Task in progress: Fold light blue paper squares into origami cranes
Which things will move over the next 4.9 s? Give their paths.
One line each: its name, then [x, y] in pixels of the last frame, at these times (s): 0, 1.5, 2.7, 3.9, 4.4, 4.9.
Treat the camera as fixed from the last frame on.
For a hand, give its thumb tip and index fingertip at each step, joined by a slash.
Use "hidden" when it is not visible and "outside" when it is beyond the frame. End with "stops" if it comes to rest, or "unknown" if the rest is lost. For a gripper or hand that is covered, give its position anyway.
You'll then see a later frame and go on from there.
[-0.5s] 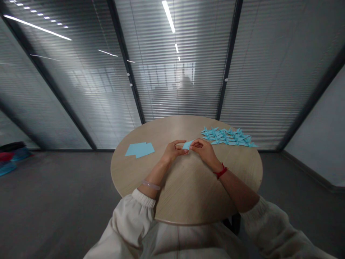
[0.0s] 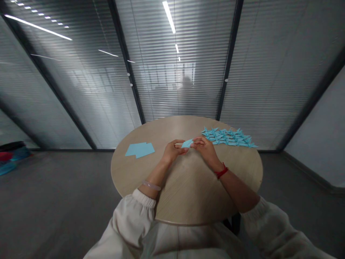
left hand: [190, 150]/[185, 143] [190, 148]/[185, 141] [188, 143]/[186, 142] [191, 147]/[191, 148] [188, 144]/[188, 147] [188, 143]/[189, 143]
right hand: [191, 145]/[194, 141] [191, 145]/[191, 148] [189, 146]/[190, 146] [191, 146]/[188, 146] [191, 148]/[185, 147] [190, 144]/[189, 142]

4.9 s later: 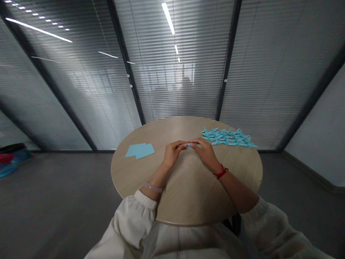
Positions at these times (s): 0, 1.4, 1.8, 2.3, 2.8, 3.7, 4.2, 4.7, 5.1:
left hand: [188, 144]/[189, 144] [188, 146]/[186, 148] [187, 145]/[186, 148] [190, 149]/[186, 145] [189, 147]/[184, 142] stops

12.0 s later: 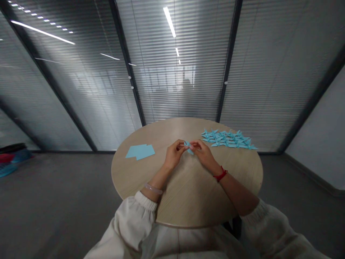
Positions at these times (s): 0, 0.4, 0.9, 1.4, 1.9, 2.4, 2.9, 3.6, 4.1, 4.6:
light blue folded paper: [188, 148] [188, 151] [187, 153] [188, 155] [188, 155] [189, 157] [188, 158] [185, 153] [184, 150] [183, 149]
right hand: [190, 147]/[190, 144] [188, 149]/[188, 148] [186, 151]/[187, 152] [186, 152]/[187, 153] [185, 153]/[185, 157] [186, 155]/[184, 158] [184, 155]/[184, 159] [183, 157]/[183, 160] [184, 156]/[183, 159] [186, 156]/[183, 149]

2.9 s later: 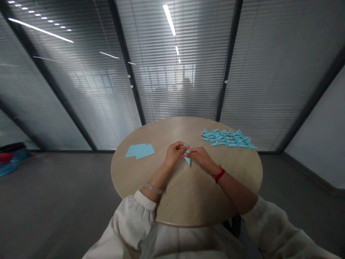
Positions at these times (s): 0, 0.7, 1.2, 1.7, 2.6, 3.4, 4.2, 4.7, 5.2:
light blue folded paper: [188, 157] [185, 152] [184, 149] [182, 149] [185, 156] [189, 152] stops
left hand: [191, 147]/[188, 149] [185, 141]/[185, 148] [185, 141]/[185, 145] [184, 143]/[181, 144] [188, 150]/[186, 153] [188, 148]/[186, 148] [191, 146]/[187, 144] stops
right hand: [184, 154]/[184, 158] [183, 156]/[183, 159] [184, 155]/[183, 158] [186, 156]/[183, 148] [187, 157]/[184, 156] [189, 149]/[189, 150] stops

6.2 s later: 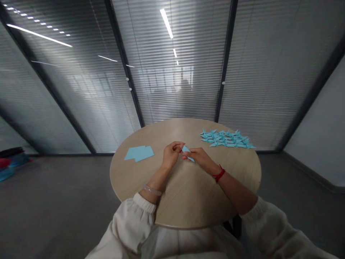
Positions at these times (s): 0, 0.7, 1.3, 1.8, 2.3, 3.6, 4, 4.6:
right hand: [184, 153]/[183, 157] [184, 153]/[182, 158] [184, 151]/[185, 156] [186, 151]/[185, 154] [186, 152]/[185, 152] [189, 147]/[190, 153] stops

